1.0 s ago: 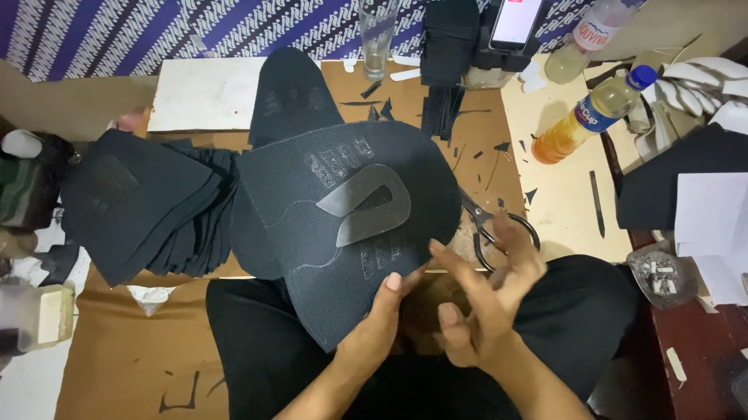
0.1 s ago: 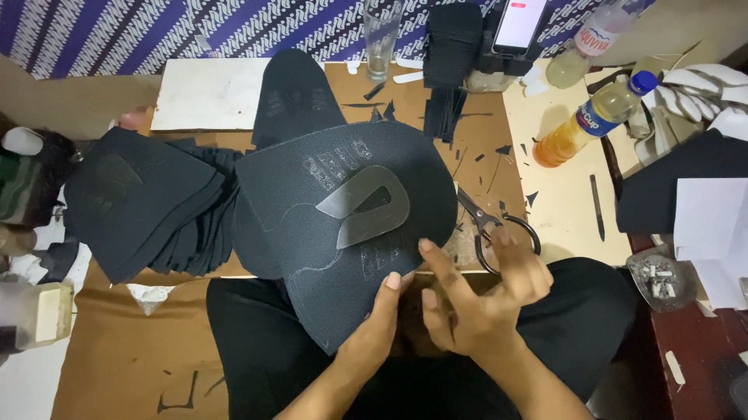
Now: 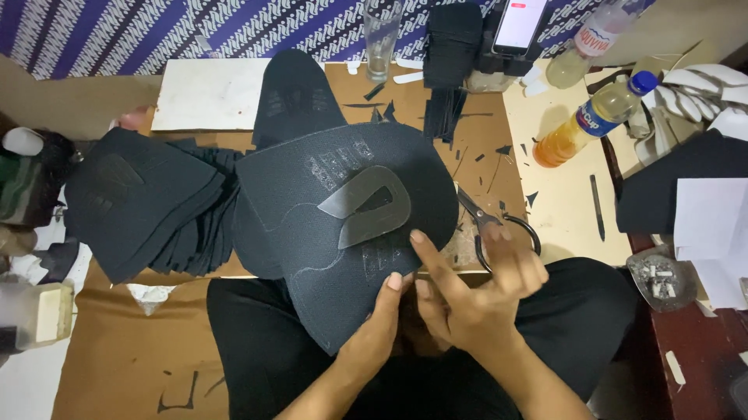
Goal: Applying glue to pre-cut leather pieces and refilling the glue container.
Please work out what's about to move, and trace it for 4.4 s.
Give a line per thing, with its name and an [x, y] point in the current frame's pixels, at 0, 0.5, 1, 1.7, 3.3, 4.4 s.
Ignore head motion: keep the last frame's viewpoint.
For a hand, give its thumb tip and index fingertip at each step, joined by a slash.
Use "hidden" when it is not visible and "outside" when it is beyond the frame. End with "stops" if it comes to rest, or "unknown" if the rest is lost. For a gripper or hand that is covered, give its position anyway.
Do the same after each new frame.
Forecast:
black shoe upper piece with U-shaped patch: [347, 222] [342, 220] [346, 221] [346, 223] [348, 217] [388, 221]
left hand: [365, 273]/[402, 249] [374, 271]/[417, 253] [374, 278]/[410, 256] [374, 274]/[409, 256] [377, 272]/[392, 258] [315, 217]/[338, 200]
right hand: [418, 285]/[421, 236] [415, 286]/[417, 244] [413, 281]/[415, 243] [416, 295]/[409, 239] [463, 319]/[462, 260] [447, 237]/[496, 163]

